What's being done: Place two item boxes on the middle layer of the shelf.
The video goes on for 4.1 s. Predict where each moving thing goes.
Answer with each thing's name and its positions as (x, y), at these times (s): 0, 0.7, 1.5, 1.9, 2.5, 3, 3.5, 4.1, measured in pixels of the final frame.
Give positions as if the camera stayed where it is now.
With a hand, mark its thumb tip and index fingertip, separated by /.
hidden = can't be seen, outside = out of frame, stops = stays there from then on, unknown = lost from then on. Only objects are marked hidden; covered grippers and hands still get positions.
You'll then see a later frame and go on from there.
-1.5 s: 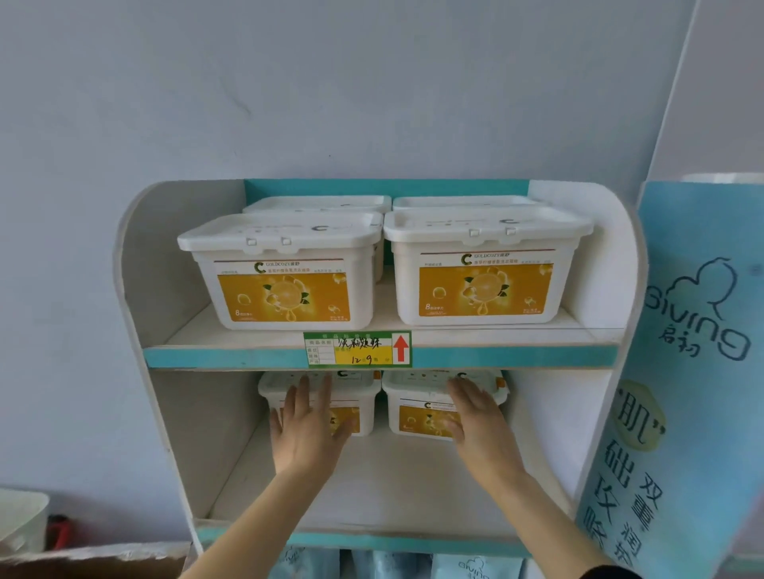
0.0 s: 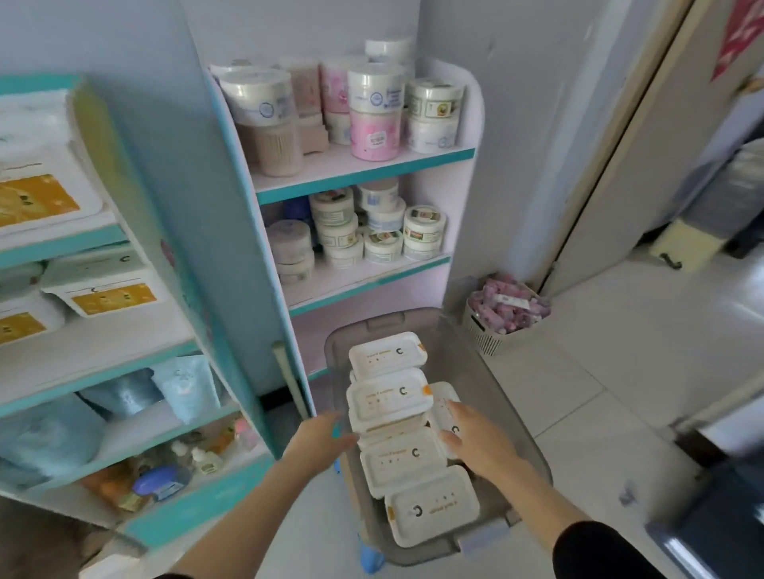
white lidded box with orange label: (389, 400) (389, 400) (393, 398) (397, 408) (386, 369) (240, 383) outside outside
white lidded box with orange label: (432, 506) (432, 506) (430, 505) (451, 490) (476, 429) (377, 402) (154, 393) (76, 328)
left hand: (356, 432)/(341, 424) (401, 433)/(394, 416) (382, 421)/(389, 408) (391, 422)/(392, 406) (371, 373)/(377, 355) (211, 395)/(219, 370) outside outside
right hand: (440, 425)/(445, 395) (473, 447)/(472, 438) (455, 479)/(458, 481) (475, 460)/(472, 464) (512, 405)/(517, 405) (421, 368)/(414, 373) (224, 367)/(211, 370) (119, 339)/(123, 334)

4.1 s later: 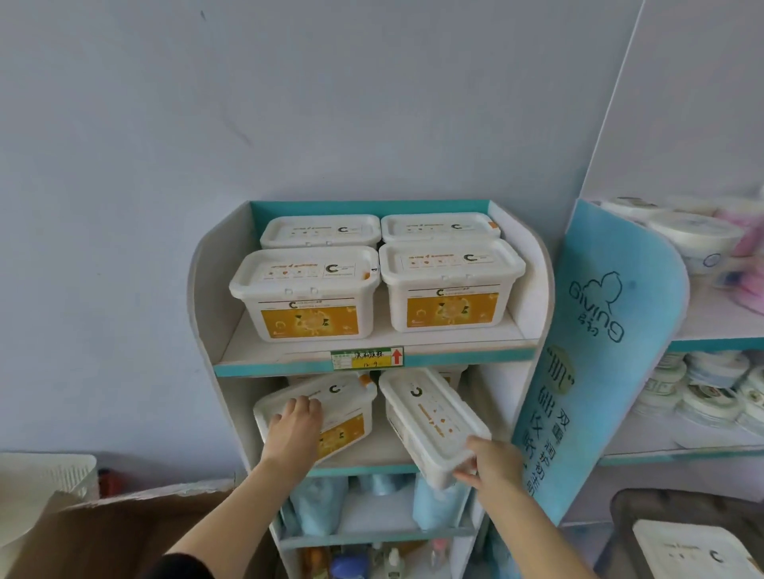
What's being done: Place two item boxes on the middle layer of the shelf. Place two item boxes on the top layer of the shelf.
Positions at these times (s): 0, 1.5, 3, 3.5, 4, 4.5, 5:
white lidded box with orange label: (432, 424) (416, 423) (438, 405) (432, 412) stops
left hand: (308, 427)/(315, 404) (311, 418)/(318, 392) (324, 427)/(325, 396) (359, 495)/(357, 448) (454, 567)/(445, 528) outside outside
right hand: (464, 447)/(463, 441) (439, 421)/(421, 392) (434, 466)/(420, 421) (462, 506)/(467, 457) outside/(597, 557) outside outside

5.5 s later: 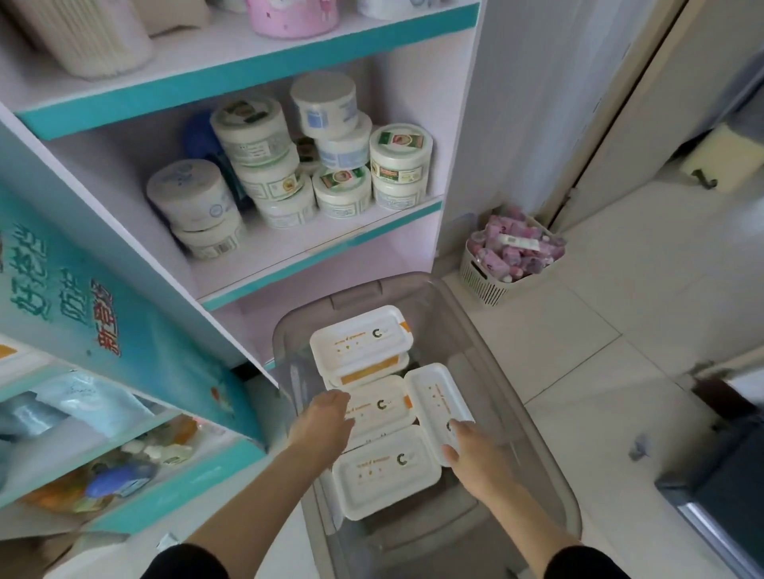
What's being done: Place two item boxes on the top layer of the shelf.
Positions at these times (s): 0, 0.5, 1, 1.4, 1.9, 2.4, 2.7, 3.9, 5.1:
white lidded box with orange label: (362, 345) (361, 342) (361, 344) (359, 353) (334, 341) (248, 348) (87, 403) hidden hidden
white lidded box with orange label: (439, 409) (444, 407) (444, 412) (452, 411) (449, 391) (446, 381) (345, 431) hidden outside
left hand: (354, 411)/(350, 389) (361, 373)/(358, 348) (349, 366)/(362, 351) (345, 364)/(357, 347) (320, 353)/(331, 327) (205, 360)/(229, 325) (2, 424)/(42, 376) unknown
right hand: (442, 437)/(448, 418) (418, 417)/(426, 408) (421, 409)/(422, 405) (426, 414)/(431, 404) (434, 383)/(443, 369) (433, 365)/(428, 343) (326, 402)/(325, 364) unknown

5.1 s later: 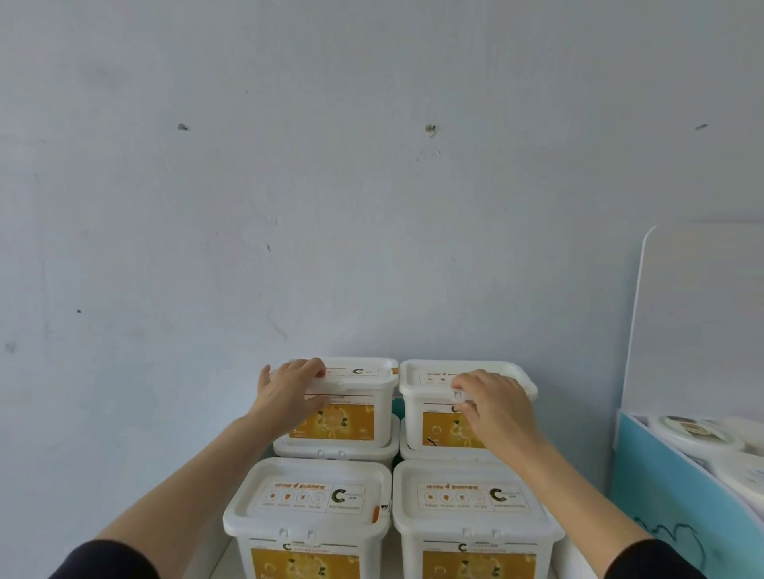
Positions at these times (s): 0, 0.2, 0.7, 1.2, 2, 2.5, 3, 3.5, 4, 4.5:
white lidded box with orange label: (338, 400) (341, 396) (339, 400) (319, 412) stops
left hand: (327, 393)/(323, 374) (331, 389)/(327, 371) (328, 395)/(325, 372) (336, 463)/(329, 414) outside outside outside unknown
right hand: (457, 393)/(448, 378) (458, 388)/(450, 373) (454, 397)/(449, 379) (450, 460)/(453, 410) outside outside unknown

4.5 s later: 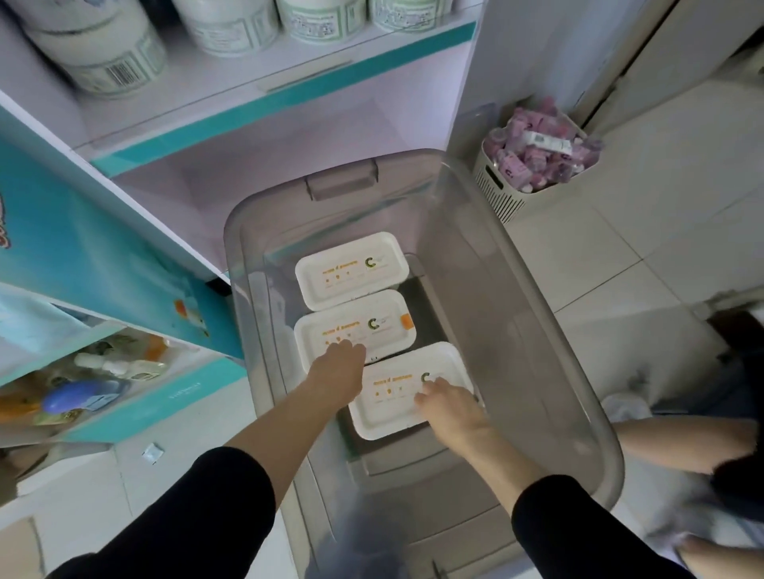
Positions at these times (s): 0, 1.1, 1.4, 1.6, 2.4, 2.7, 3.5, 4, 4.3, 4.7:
white lidded box with orange label: (355, 332) (358, 331) (327, 300) (256, 275) hidden hidden hidden hidden hidden hidden
white lidded box with orange label: (409, 389) (455, 383) (494, 364) (516, 339) hidden hidden hidden hidden hidden hidden
left hand: (350, 368)/(357, 352) (348, 330)/(361, 305) (308, 292)/(326, 265) (225, 259)/(253, 222) unknown
right hand: (440, 404)/(425, 396) (485, 398)/(463, 369) (514, 366)/(496, 329) (566, 335)/(526, 287) unknown

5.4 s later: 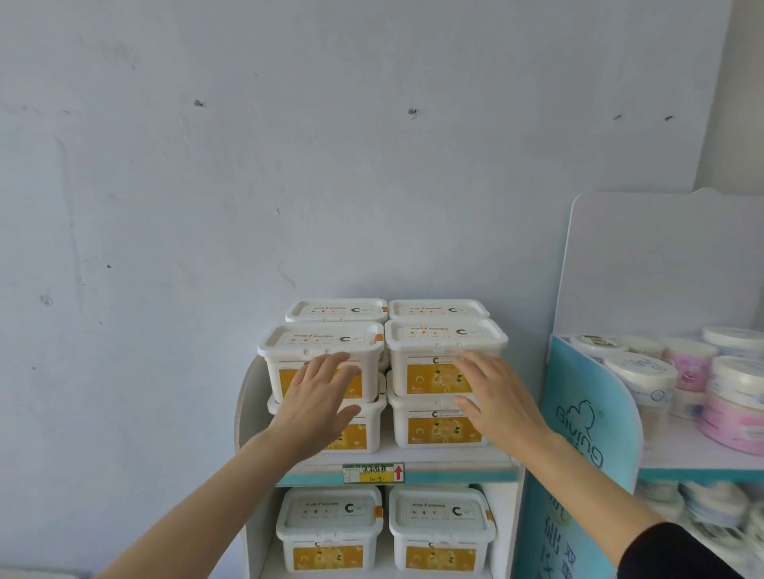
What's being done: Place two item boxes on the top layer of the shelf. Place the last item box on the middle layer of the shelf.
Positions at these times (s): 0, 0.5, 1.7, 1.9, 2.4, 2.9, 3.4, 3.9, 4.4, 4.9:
left hand: (362, 401)/(364, 363) (425, 561)/(419, 498) outside outside outside outside outside outside outside outside
right hand: (450, 394)/(447, 352) (520, 573)/(528, 502) outside outside outside outside outside outside outside outside

